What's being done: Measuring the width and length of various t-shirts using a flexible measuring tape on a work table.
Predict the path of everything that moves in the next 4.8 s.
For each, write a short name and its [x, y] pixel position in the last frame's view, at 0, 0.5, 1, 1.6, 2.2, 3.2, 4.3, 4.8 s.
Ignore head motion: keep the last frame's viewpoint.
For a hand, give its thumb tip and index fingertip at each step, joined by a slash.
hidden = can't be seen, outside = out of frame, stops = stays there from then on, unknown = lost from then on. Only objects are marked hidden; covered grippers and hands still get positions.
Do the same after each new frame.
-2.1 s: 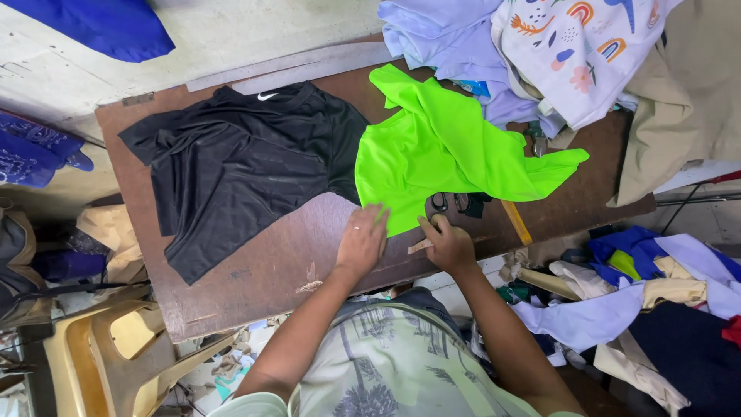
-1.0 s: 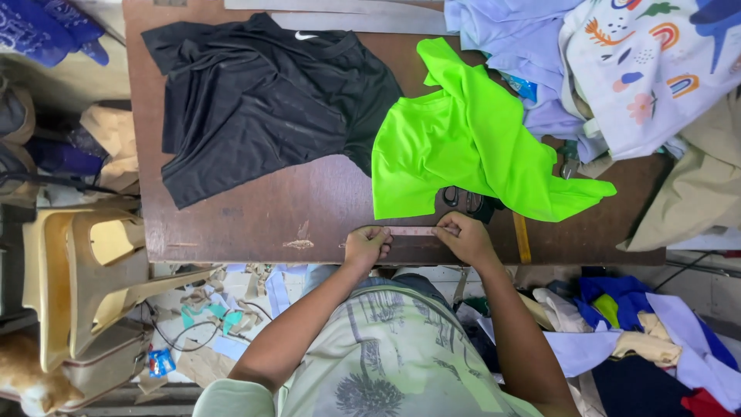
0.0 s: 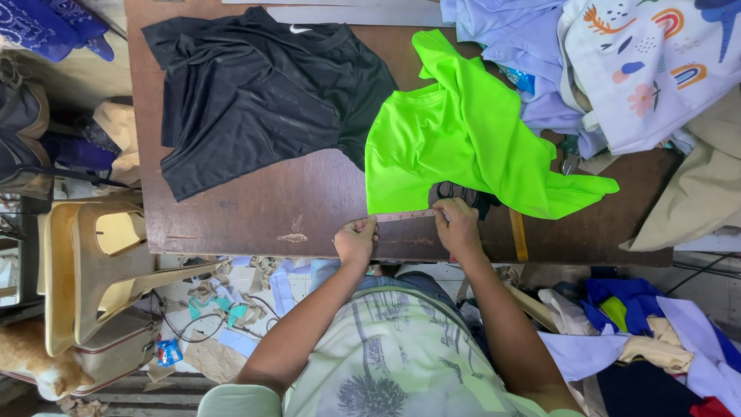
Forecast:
black t-shirt with white logo: [262, 96] [262, 96] [262, 96] [262, 96] [262, 96] [262, 96] [245, 109] [242, 108]
neon green t-shirt: [465, 132] [465, 132] [465, 132] [465, 132] [465, 132] [465, 132] [491, 124] [505, 125]
pink measuring tape: [404, 215] [403, 215] [402, 215] [405, 216] [404, 215] [404, 221] [439, 136] [330, 200]
left hand: [376, 220]/[372, 224] [375, 220]/[374, 223] [373, 219]/[372, 224] [375, 220]/[373, 224] [375, 220]/[372, 224] [377, 216]/[373, 222] [329, 200]/[330, 166] [315, 179]/[328, 168]
right hand: [435, 212]/[433, 209] [437, 212]/[434, 209] [435, 212]/[429, 205] [435, 214]/[432, 206] [437, 211]/[433, 204] [428, 213]/[427, 201] [401, 162]/[406, 145] [491, 134]/[500, 119]

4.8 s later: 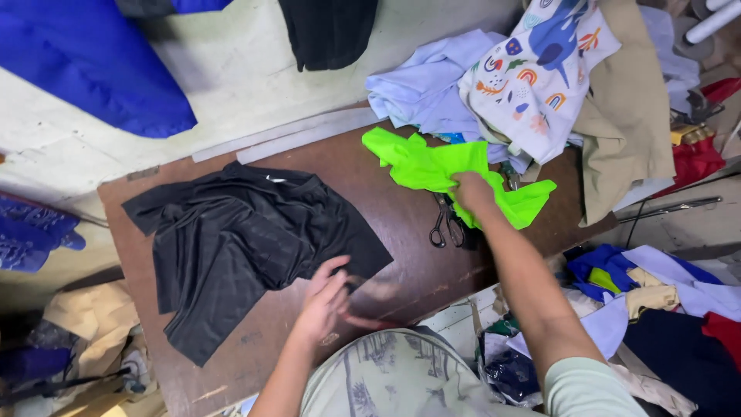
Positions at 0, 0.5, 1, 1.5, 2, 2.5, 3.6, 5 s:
neon green t-shirt: [457, 171] [508, 67] [487, 96] stops
pink measuring tape: [361, 285] [318, 288] [309, 302] [345, 306] [359, 304] [363, 308] [353, 269] [352, 268]
left hand: [344, 273]/[347, 259] [292, 301]/[294, 295] [294, 326]/[291, 324] [325, 301]/[318, 296] [342, 300]/[338, 291] [348, 322]/[347, 317] [331, 291]/[326, 291] [327, 291]/[323, 292]
right hand: [453, 182]/[454, 168] [475, 147]/[470, 138] [444, 168]/[440, 153] [414, 226]/[409, 226] [366, 307]/[353, 286] [381, 297]/[378, 301] [385, 246]/[386, 242] outside

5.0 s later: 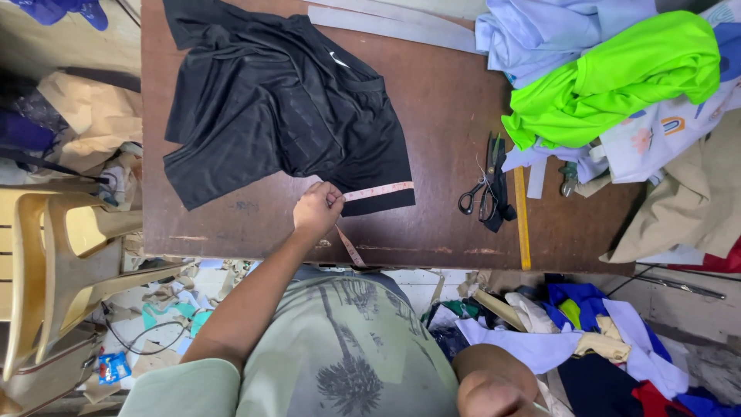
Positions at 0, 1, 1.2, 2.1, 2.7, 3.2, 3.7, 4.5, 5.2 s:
pink measuring tape: [375, 191] [379, 191] [381, 191] [362, 178] [349, 180] [379, 180] [383, 184] stops
orange tailor's chalk: hidden [366, 203] [366, 201] [407, 253] [398, 234] [403, 239] [399, 230] [376, 202] [388, 205]
left hand: [340, 201]/[336, 200] [344, 200]/[350, 195] [344, 202]/[355, 196] [335, 191]/[333, 190] [341, 202]/[343, 202] [352, 189]/[348, 183] [355, 191]/[349, 187] [352, 191]/[357, 187] [356, 195]/[357, 190]
right hand: outside/[538, 405] [363, 204]/[367, 207] [362, 203]/[366, 209] [405, 262]/[411, 255] [398, 235]/[392, 227] [403, 245]/[399, 238] [398, 233]/[395, 227] [375, 206]/[378, 204] [391, 210]/[395, 204]

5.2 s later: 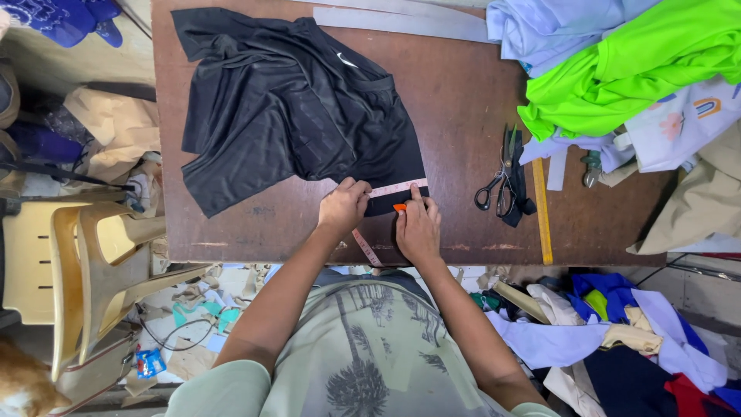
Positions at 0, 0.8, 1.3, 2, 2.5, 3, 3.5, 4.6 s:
black t-shirt with white logo: [299, 110] [299, 110] [299, 110] [299, 110] [299, 110] [299, 110] [299, 110] [347, 140]
pink measuring tape: [394, 189] [396, 188] [395, 189] [343, 161] [345, 161] [337, 168] [432, 204] [414, 202]
orange tailor's chalk: [399, 207] [380, 205] [377, 210] [377, 204] [414, 220] [450, 236] [427, 234] [426, 221]
left hand: [367, 199]/[368, 193] [366, 198]/[368, 197] [366, 199]/[370, 197] [364, 215]/[364, 190] [363, 215]/[362, 189] [348, 204]/[351, 188] [371, 222]/[371, 211] [387, 170]/[376, 169]
right hand: [402, 213]/[406, 206] [380, 205]/[382, 207] [375, 213]/[382, 216] [381, 206]/[377, 202] [375, 205]/[371, 203] [446, 243]/[447, 231] [425, 214]/[420, 212] [411, 215]/[407, 214]

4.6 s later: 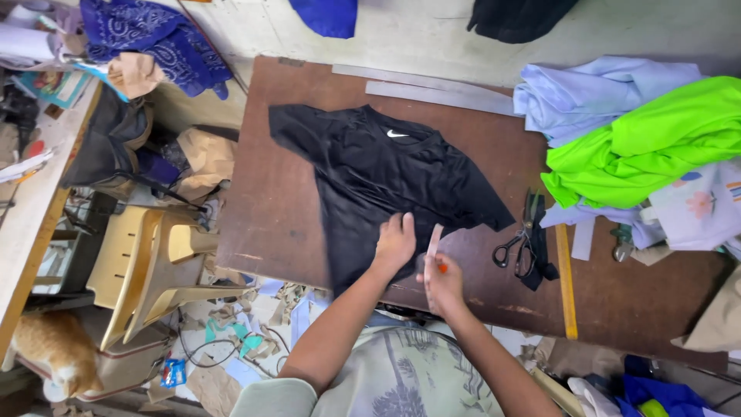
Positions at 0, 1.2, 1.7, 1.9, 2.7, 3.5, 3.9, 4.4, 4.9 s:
black t-shirt with white logo: [382, 185] [449, 172] [444, 170] stops
pink measuring tape: [433, 247] [517, 305] [429, 261] [430, 267] [439, 280] [400, 260] [388, 242] [392, 265] [394, 264]
orange tailor's chalk: [442, 266] [516, 339] [499, 322] [492, 315] [466, 288] hidden hidden hidden hidden
left hand: [411, 214]/[403, 213] [390, 247]/[409, 218] [385, 258]/[380, 226] [392, 269]/[396, 237] [421, 290]/[419, 288] [373, 264]/[366, 261] [366, 262]/[364, 257] [372, 267]/[368, 265] [366, 268]/[363, 265]
right hand: [429, 258]/[426, 258] [502, 322]/[502, 318] [442, 273]/[440, 260] [441, 279]/[441, 264] [453, 275]/[455, 276] [432, 285]/[428, 263] [421, 280]/[415, 257] [416, 264]/[419, 265] [428, 279]/[422, 267]

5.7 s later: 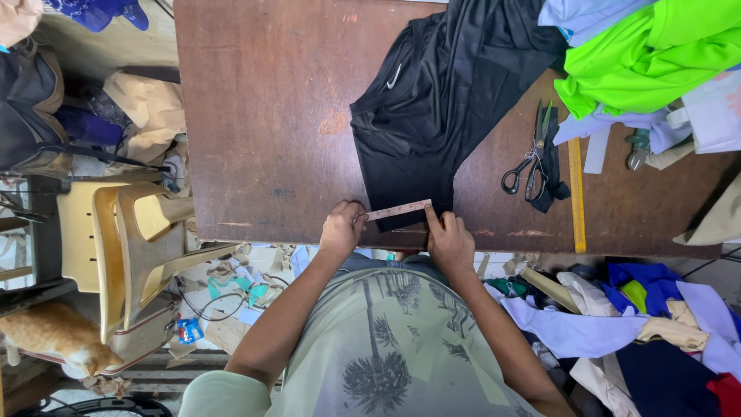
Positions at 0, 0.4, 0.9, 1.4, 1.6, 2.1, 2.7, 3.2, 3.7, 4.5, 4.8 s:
black t-shirt with white logo: [445, 88] [445, 88] [445, 88] [445, 88] [445, 88] [445, 88] [445, 88] [445, 88] [445, 88] [420, 87] [395, 92]
pink measuring tape: [396, 211] [396, 211] [416, 205] [370, 240] [373, 239] [421, 203] [416, 205] [419, 204] [400, 200] [459, 124] [434, 146]
orange tailor's chalk: hidden hidden [444, 228] [440, 210] [435, 208] [456, 216] [435, 204] [451, 202] [444, 244] hidden hidden
left hand: [365, 219]/[362, 217] [366, 218]/[363, 217] [391, 226]/[409, 214] [395, 224]/[415, 216] [392, 222]/[418, 217] [389, 224]/[418, 215] [385, 218]/[425, 212] [387, 219]/[426, 212] [377, 236]/[382, 207] [372, 159]/[366, 123] [341, 150]/[341, 112]
right hand: [436, 227]/[428, 209] [436, 226]/[427, 208] [440, 232]/[444, 205] [435, 209]/[440, 207] [431, 211]/[437, 210] [455, 224]/[461, 221] [445, 203]/[437, 200] [461, 206]/[455, 199] [424, 241]/[426, 240] [470, 138]/[470, 121] [448, 159]/[447, 139]

